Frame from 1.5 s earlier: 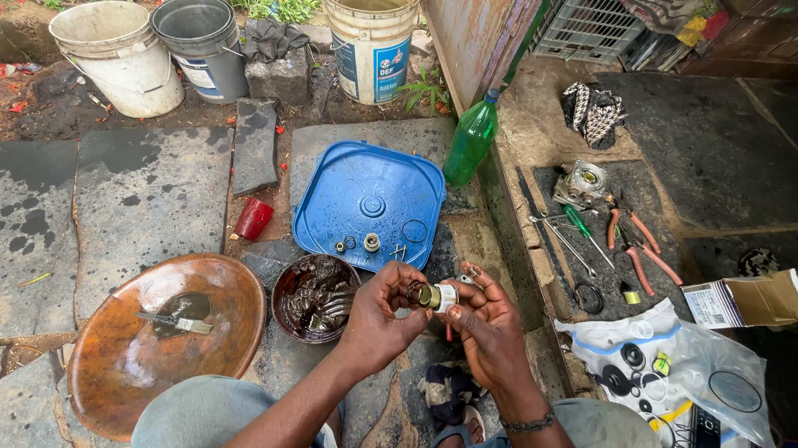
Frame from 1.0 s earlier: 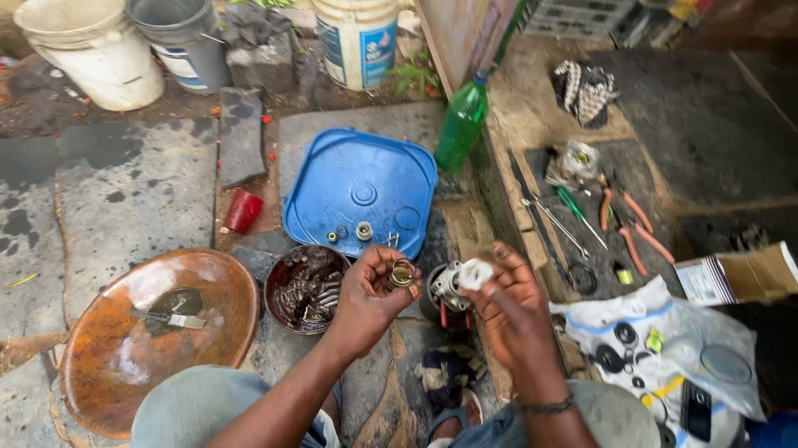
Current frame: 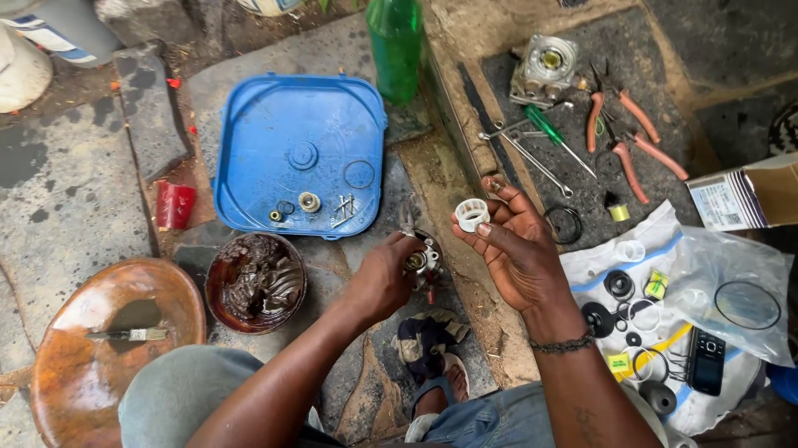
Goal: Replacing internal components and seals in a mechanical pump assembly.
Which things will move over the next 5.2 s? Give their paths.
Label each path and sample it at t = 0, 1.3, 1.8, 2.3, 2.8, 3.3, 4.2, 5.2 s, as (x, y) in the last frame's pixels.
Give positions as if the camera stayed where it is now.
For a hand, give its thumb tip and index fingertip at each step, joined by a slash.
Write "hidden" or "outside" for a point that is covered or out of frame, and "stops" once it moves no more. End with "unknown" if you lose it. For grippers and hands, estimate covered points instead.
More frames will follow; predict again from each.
white plastic ring sleeve: (471, 214) (475, 212) (469, 214) (462, 216) (436, 241) hidden hidden hidden
left hand: (410, 277)/(422, 250) (406, 264)/(414, 243) (412, 259)/(412, 251) (416, 270)/(415, 242) (437, 256)/(439, 221) (418, 265)/(418, 236) (415, 266)/(415, 243) (414, 257)/(400, 252)
right hand: (482, 224)/(485, 182) (481, 227)/(486, 180) (475, 225)/(479, 184) (475, 218)/(471, 196) (447, 227)/(446, 218) (446, 236)/(455, 216) (437, 258)/(445, 228) (434, 256)/(444, 234)

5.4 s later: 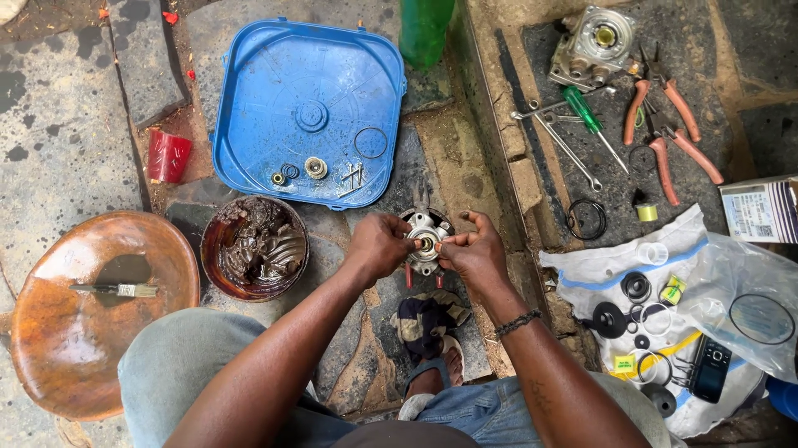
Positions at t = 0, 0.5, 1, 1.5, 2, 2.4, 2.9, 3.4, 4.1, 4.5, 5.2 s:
small brass cylindrical insert: (425, 244) (426, 245) (424, 245) (429, 250) (430, 256) (430, 244) (433, 239) (430, 230) (434, 225) (436, 226) hidden
silver metal pump housing: (425, 244) (427, 245) (425, 245) (428, 251) (429, 256) (429, 246) (432, 242) (432, 236) (438, 230) (439, 231) (449, 240)
left hand: (420, 245)/(408, 240) (419, 248)/(413, 242) (414, 247)/(408, 239) (417, 245)/(409, 233) (426, 252)/(409, 246) (424, 247)/(414, 243) (429, 241)/(420, 231) (421, 240)/(416, 227) (414, 233)/(421, 223) (409, 222)/(409, 215) (384, 185)/(391, 177)
right hand: (441, 246)/(465, 212) (438, 247)/(467, 206) (437, 249)/(461, 201) (430, 249)/(458, 203) (445, 259)/(464, 206) (438, 249)/(469, 200) (443, 240)/(478, 206) (470, 240)/(493, 212) (470, 233)/(493, 207) (474, 236)/(493, 213) (494, 269)/(503, 240)

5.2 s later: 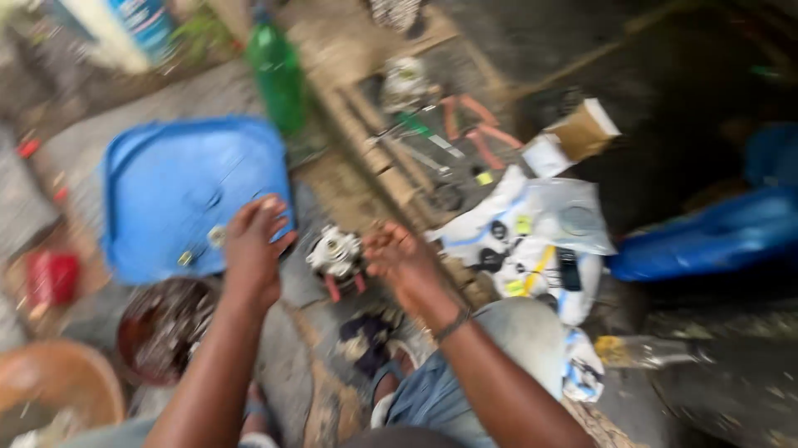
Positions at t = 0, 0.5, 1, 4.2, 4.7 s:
left hand: (269, 205)/(274, 200) (345, 215)/(351, 212) (273, 182)/(287, 180) (216, 236)/(223, 226) (220, 245)/(222, 238)
right hand: (376, 246)/(376, 226) (690, 285)/(718, 243) (721, 263)/(746, 240) unknown

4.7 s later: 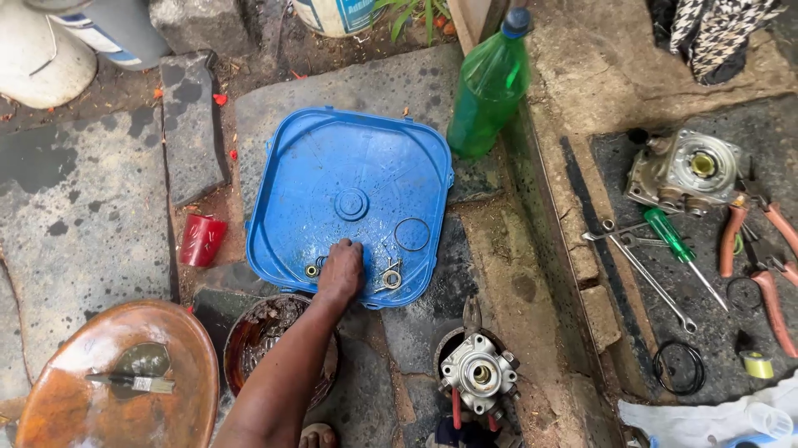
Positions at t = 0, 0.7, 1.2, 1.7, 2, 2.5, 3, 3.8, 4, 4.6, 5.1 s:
cream plastic piston: hidden (675, 442) outside outside outside outside outside outside outside outside outside
left hand: (352, 263)/(357, 255) (627, 434)/(636, 392) outside outside outside outside outside outside outside outside outside

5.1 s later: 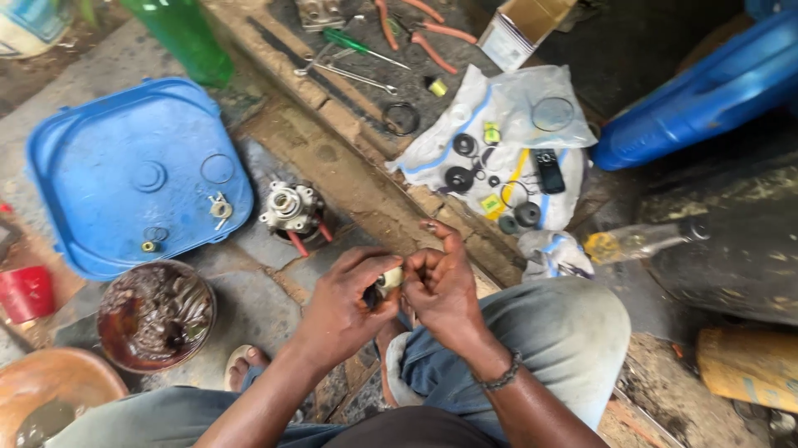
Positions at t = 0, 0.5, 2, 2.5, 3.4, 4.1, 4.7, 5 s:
cream plastic piston: (391, 277) (388, 277) (359, 267) (358, 264) (342, 274) (338, 272) (338, 272) (339, 260)
worn black rubber O-ring: (403, 276) (401, 279) (560, 219) (551, 219) (542, 214) stops
thin black rubber O-ring: hidden hidden hidden hidden (490, 134) (506, 121) (506, 121) (494, 123)
left hand: (393, 296)/(396, 258) (390, 299)/(396, 259) (361, 283)/(355, 250) (362, 281)/(355, 246) (347, 290)/(338, 259) (343, 290)/(334, 259) (343, 288)/(335, 256) (344, 278)/(335, 246)
right hand: (407, 279)/(424, 224) (407, 275)/(427, 222) (572, 225)/(595, 193) (557, 217)/(576, 188) (494, 130)/(492, 90) (508, 121)/(525, 100) (508, 118)/(525, 98) (497, 126)/(510, 92)

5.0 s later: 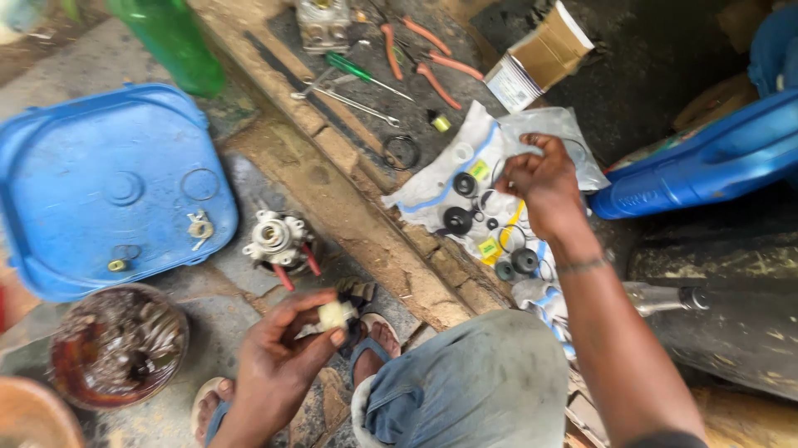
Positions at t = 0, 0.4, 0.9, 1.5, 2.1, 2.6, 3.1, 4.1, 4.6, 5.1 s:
cream plastic piston: (334, 316) (335, 316) (321, 334) (317, 333) (315, 334) (312, 331) (317, 328) (337, 318) (341, 314) (344, 315)
thin black rubber O-ring: (501, 172) (366, 303) (354, 330) (340, 328) (328, 334) (322, 332) (329, 330) (343, 320) (360, 312) (537, 187)
left hand: (339, 337)/(330, 299) (342, 347)/(333, 293) (323, 360)/(318, 308) (320, 356)/(317, 307) (307, 343)/(309, 310) (300, 341)/(306, 313) (323, 352)/(310, 315) (315, 320)/(336, 302) (316, 317)/(334, 296) (322, 316)/(335, 296)
right hand: (504, 176)/(520, 142) (382, 299)/(381, 252) (368, 330)/(382, 281) (351, 334)/(369, 293) (342, 339)/(364, 300) (333, 347)/(364, 290) (335, 330)/(367, 280) (363, 315)/(389, 268) (383, 310)/(412, 265) (552, 190)/(583, 161)

